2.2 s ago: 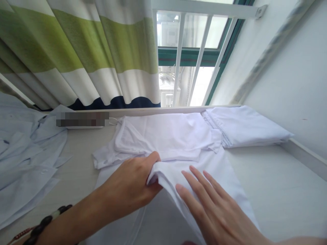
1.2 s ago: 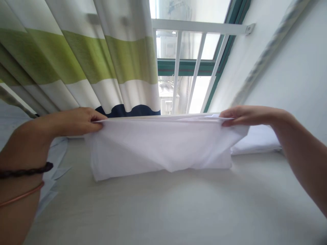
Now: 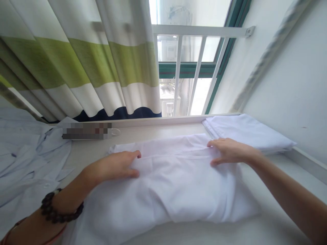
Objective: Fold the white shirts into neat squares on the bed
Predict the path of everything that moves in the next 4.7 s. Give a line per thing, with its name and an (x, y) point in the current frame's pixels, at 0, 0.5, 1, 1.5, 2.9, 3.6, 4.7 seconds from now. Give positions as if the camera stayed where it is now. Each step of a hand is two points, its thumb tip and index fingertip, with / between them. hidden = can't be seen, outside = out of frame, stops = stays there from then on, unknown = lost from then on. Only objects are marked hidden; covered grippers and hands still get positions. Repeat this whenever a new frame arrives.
white shirt: (169, 184) (164, 169) (166, 166) (166, 163) (148, 156) (148, 156) (149, 162)
left hand: (138, 172)/(140, 162) (146, 146)/(142, 143) (145, 139)/(144, 134) (144, 201)/(153, 164) (104, 188)/(107, 182) (99, 187)/(95, 191) (92, 161)/(86, 166)
right hand: (212, 162)/(207, 151) (204, 135)/(200, 132) (202, 134)/(199, 127) (207, 156)/(213, 158) (205, 156)/(204, 156) (208, 159)/(210, 162) (216, 151)/(214, 141)

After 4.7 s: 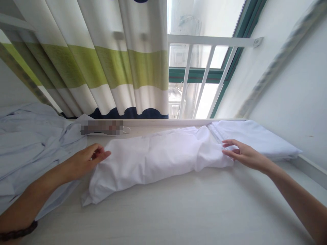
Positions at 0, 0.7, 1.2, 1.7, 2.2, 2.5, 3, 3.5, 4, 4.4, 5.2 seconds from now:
white shirt: (159, 158) (163, 161) (166, 161) (168, 162) (170, 165) (169, 166) (170, 158) (169, 154) (168, 153) (168, 155) (173, 157)
left hand: (112, 153)/(105, 157) (126, 148)/(129, 137) unknown
right hand: (222, 152)/(220, 144) (206, 139)/(206, 137) (202, 141)/(202, 138) (187, 142)/(184, 139) (182, 143)/(180, 143) (180, 138)/(177, 139) (215, 136)/(211, 132) (210, 124)/(208, 120) (211, 122)/(213, 122) (214, 148)/(215, 146) (232, 161)/(243, 166)

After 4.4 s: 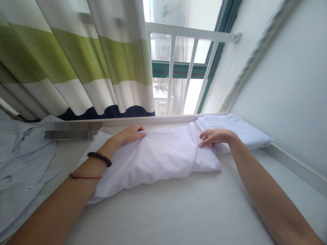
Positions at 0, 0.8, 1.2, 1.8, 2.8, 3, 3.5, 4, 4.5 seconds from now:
white shirt: (153, 156) (159, 158) (159, 154) (154, 157) (152, 158) (153, 158) (145, 160) (145, 156) (145, 156)
left hand: (147, 134)/(145, 133) (178, 133)/(174, 133) (172, 125)/(168, 125) (146, 139)/(147, 134) (141, 132)/(143, 133) (143, 138)/(142, 135) (112, 138)/(111, 139) (101, 132)/(98, 135) (101, 145)/(92, 151)
right hand: (199, 144)/(201, 143) (216, 157)/(226, 160) (220, 163)/(228, 166) (206, 146)/(208, 143) (170, 131)/(165, 127) (168, 134)/(164, 133) (154, 136)/(152, 135) (153, 131)/(156, 131) (153, 131)/(156, 130)

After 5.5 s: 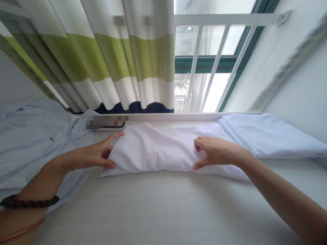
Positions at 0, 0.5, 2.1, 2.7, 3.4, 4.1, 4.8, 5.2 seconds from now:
white shirt: (171, 150) (171, 153) (168, 153) (165, 152) (167, 153) (168, 151) (169, 153) (158, 153)
left hand: (116, 165)/(124, 135) (110, 163)/(120, 140) unknown
right hand: (192, 165)/(196, 154) (199, 153)/(203, 151) (187, 146)/(188, 134) (187, 144)/(187, 138) (189, 135)/(185, 131) (188, 127)/(185, 127) (195, 129)/(194, 122) (206, 141)/(212, 142)

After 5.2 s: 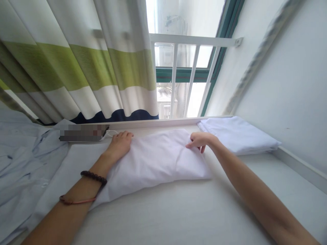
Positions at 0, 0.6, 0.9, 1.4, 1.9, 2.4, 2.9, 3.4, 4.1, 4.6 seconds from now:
white shirt: (141, 162) (133, 160) (132, 160) (133, 161) (132, 158) (132, 158) (135, 158) (135, 159) (137, 161) (151, 164)
left hand: (134, 138)/(136, 137) (157, 145)/(157, 137) (155, 144)/(157, 138) (155, 145)/(157, 140) (167, 163)/(166, 166) (167, 164)/(166, 166) (161, 185)/(166, 146) (159, 172)/(161, 146) (167, 164)/(164, 147) (145, 148)/(145, 139)
right hand: (187, 145)/(192, 146) (188, 143)/(196, 148) (197, 139)/(199, 143) (199, 146)/(198, 142) (197, 155)/(197, 152) (198, 155)/(201, 153) (203, 158)/(206, 155) (204, 151)/(203, 150) (202, 146)/(200, 143) (180, 144)/(182, 136)

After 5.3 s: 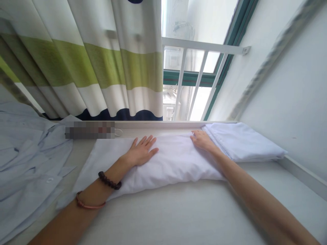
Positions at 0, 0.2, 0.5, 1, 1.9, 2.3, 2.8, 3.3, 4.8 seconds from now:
left hand: (158, 148)/(155, 138) (143, 143)/(144, 138) (140, 141)/(141, 138) (140, 140)/(143, 140) (154, 140)/(150, 136) (152, 141)/(154, 142) (149, 142)/(149, 142) (150, 137)/(150, 137) (159, 147)/(158, 139)
right hand: (190, 136)/(192, 132) (197, 136)/(197, 135) (203, 135)/(199, 134) (200, 137)/(195, 132) (199, 134)/(195, 131) (165, 135)/(162, 137) (161, 136)/(159, 136) (156, 133)/(156, 133) (181, 139)/(182, 133)

